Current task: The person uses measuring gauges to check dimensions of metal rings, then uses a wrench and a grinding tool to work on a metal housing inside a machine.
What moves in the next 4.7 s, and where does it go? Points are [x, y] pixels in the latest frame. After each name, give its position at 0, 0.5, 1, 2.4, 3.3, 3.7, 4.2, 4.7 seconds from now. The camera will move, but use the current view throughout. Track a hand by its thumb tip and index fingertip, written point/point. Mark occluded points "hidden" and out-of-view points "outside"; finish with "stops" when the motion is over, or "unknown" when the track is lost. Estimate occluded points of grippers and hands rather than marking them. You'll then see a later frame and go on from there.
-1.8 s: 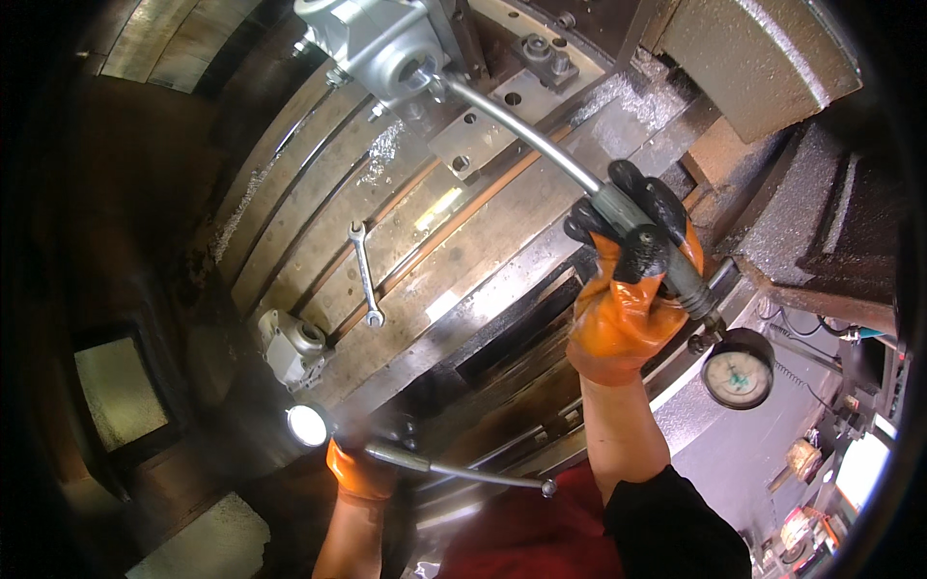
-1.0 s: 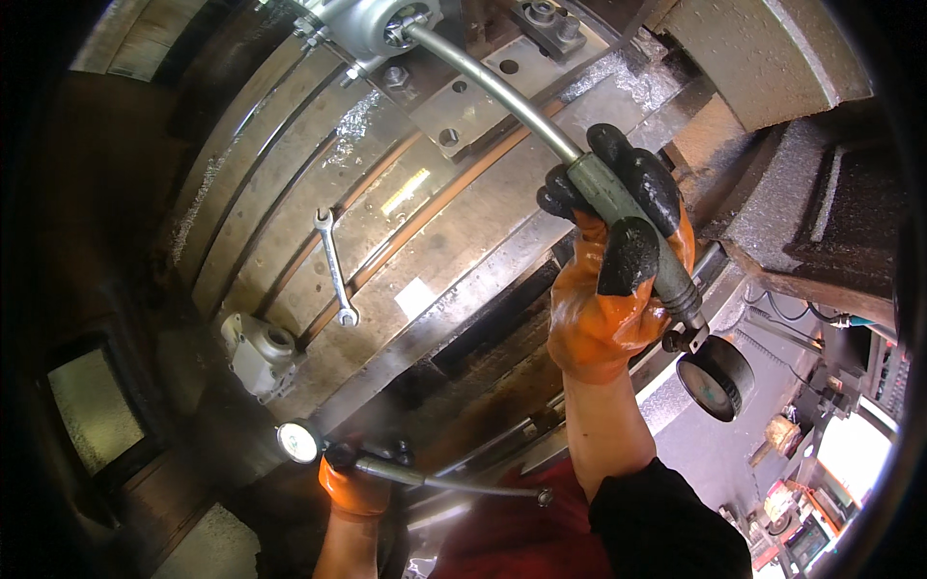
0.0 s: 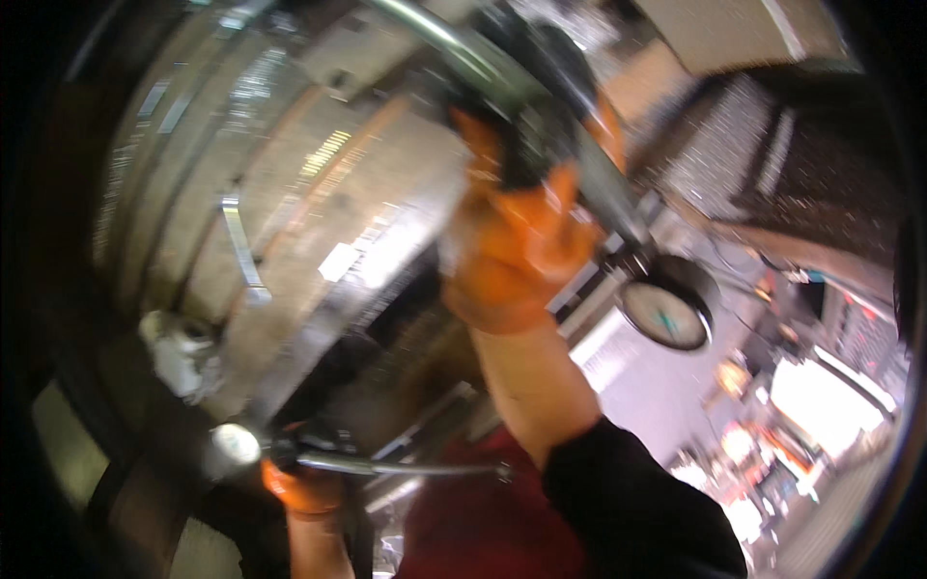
dial bore gauge with thick grey-green grip and green-marked dial: [519, 98] [575, 108] [574, 101] [623, 483] [689, 447] [742, 389] [760, 250] [754, 227]
dial bore gauge with slim grip and white dial: [352, 465] [349, 471] [343, 472] [612, 334] [719, 297] [734, 249] [729, 244] [726, 240]
left hand: [271, 446]/[315, 438] [325, 449]/[316, 444] [313, 459]/[311, 446] [690, 378]/[688, 380] [763, 338]/[761, 333] [774, 290]/[769, 289] [776, 264]/[769, 260] [772, 252]/[766, 252]
right hand: [445, 166]/[473, 135] [445, 173]/[444, 133] [464, 156]/[492, 113] [633, 493]/[626, 492] [692, 453]/[690, 453] [749, 398]/[751, 396] [783, 277]/[786, 268] [780, 254]/[783, 249]

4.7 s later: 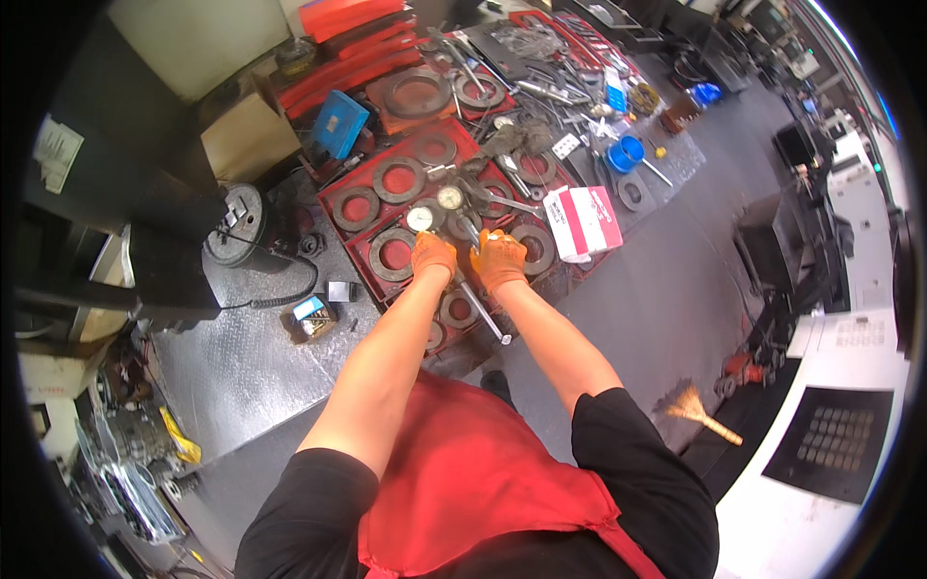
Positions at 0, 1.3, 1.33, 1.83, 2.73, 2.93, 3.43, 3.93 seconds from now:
dial bore gauge with thick grey-green grip and green-marked dial: [474, 234] [531, 208] [531, 208] [531, 208] hidden hidden hidden hidden
dial bore gauge with slim grip and white dial: [458, 275] [525, 214] [525, 214] [525, 214] hidden hidden hidden hidden
left hand: [448, 246]/[435, 247] [373, 510]/[374, 509] [377, 514]/[378, 513] [294, 510]/[294, 507] [143, 431]/[148, 431] [132, 421]/[136, 422] [99, 340]/[103, 339] [84, 204]/[83, 207]
right hand: [474, 248]/[486, 239] [371, 337]/[374, 307] [364, 345]/[369, 315] [325, 385]/[341, 371] [142, 280]/[159, 274] [171, 301]/[190, 303] [156, 207]/[165, 216] [125, 191]/[135, 185]

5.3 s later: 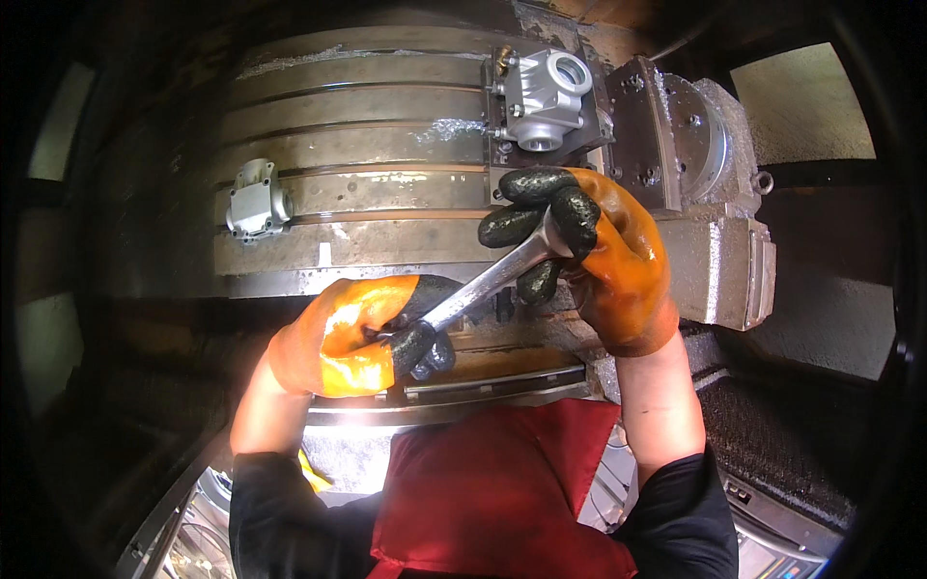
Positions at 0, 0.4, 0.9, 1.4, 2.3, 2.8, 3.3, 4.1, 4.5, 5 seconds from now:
silver open-ended wrench: [485, 284] [471, 183] [412, 55] [414, 118] [366, 108] [416, 12] [461, 17] [443, 32] [463, 53] [458, 59]
left hand: [424, 349]/[449, 314] [525, 177]/[522, 173] [521, 9]/[537, 42] [551, 93]/[544, 83] [526, 68]/[530, 67] outside/[443, 10] outside [464, 9]/[455, 26] outside/[489, 8] [495, 19]/[508, 41]
right hand: [567, 210]/[524, 184] [637, 144]/[654, 101] [566, 89]/[599, 69] [572, 91]/[604, 70] [573, 89]/[608, 69] [561, 76]/[591, 57] [570, 78]/[600, 62] [575, 78]/[605, 63] [586, 80]/[615, 64] [578, 79]/[603, 63]

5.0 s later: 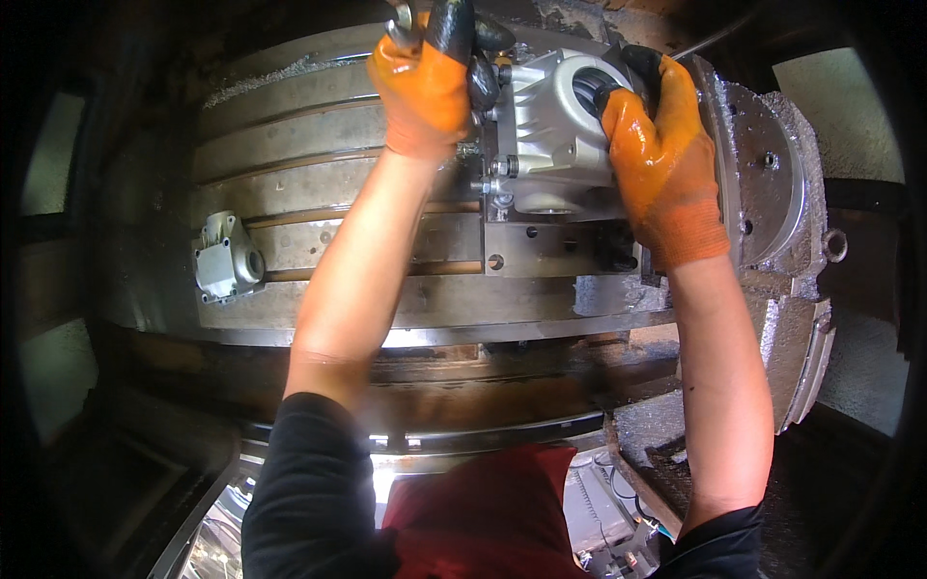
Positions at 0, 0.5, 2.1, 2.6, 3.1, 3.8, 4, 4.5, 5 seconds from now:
silver open-ended wrench: [435, 65] [442, 34] [420, 63] [407, 199] [465, 175] [396, 103] [365, 180] [347, 232] [347, 232]
left hand: [458, 5]/[487, 40] outside [405, 12]/[406, 20] [325, 182]/[404, 134] [429, 81]/[439, 86] [408, 82]/[395, 89] [386, 171]/[367, 162] [431, 122]/[466, 91] [464, 126]/[488, 99]
right hand: [606, 101]/[646, 68] [607, 103]/[633, 72] [590, 100]/[627, 64] [627, 90]/[647, 74] [620, 88]/[653, 69] [610, 93]/[642, 63] [603, 95]/[641, 61] [531, 184]/[534, 74] [546, 168]/[553, 82]

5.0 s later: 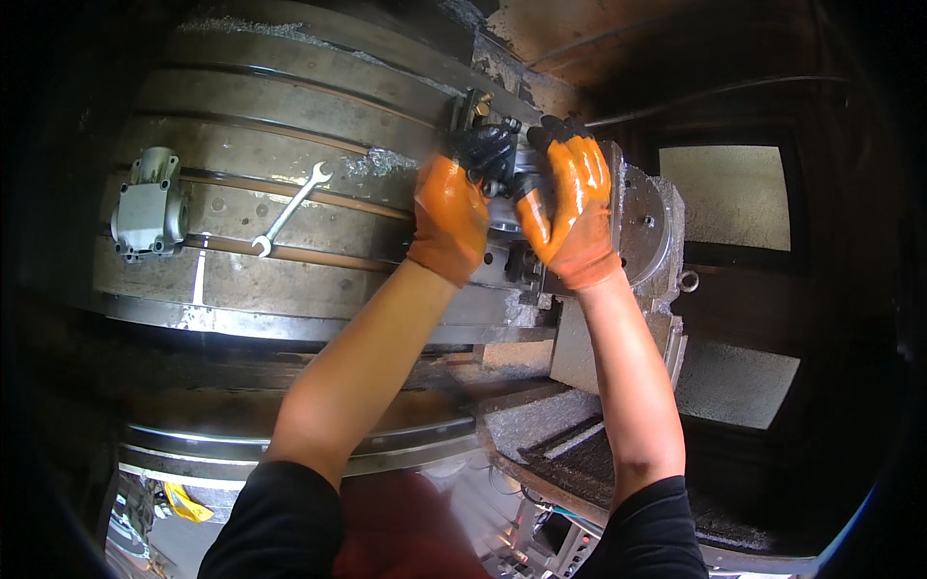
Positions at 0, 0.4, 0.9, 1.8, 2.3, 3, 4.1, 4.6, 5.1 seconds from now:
small steel hex nuts: [491, 187] [473, 163] [463, 143] [478, 108] [439, 127] [453, 136] [448, 142] [439, 179] [443, 184]
left hand: [469, 148]/[491, 135] [480, 160]/[485, 139] [447, 129]/[477, 118] [462, 88]/[489, 81] [421, 107]/[439, 95] [447, 108]/[460, 101] [439, 118]/[455, 113] [444, 181]/[447, 157] [436, 174]/[447, 166]
right hand: [515, 195]/[547, 142] [501, 204]/[510, 172] [525, 134]/[559, 81] [516, 144]/[524, 125] [506, 120]/[536, 76] [495, 132]/[507, 115] [462, 152]/[472, 119] [474, 186]/[472, 138] [468, 192]/[472, 143]

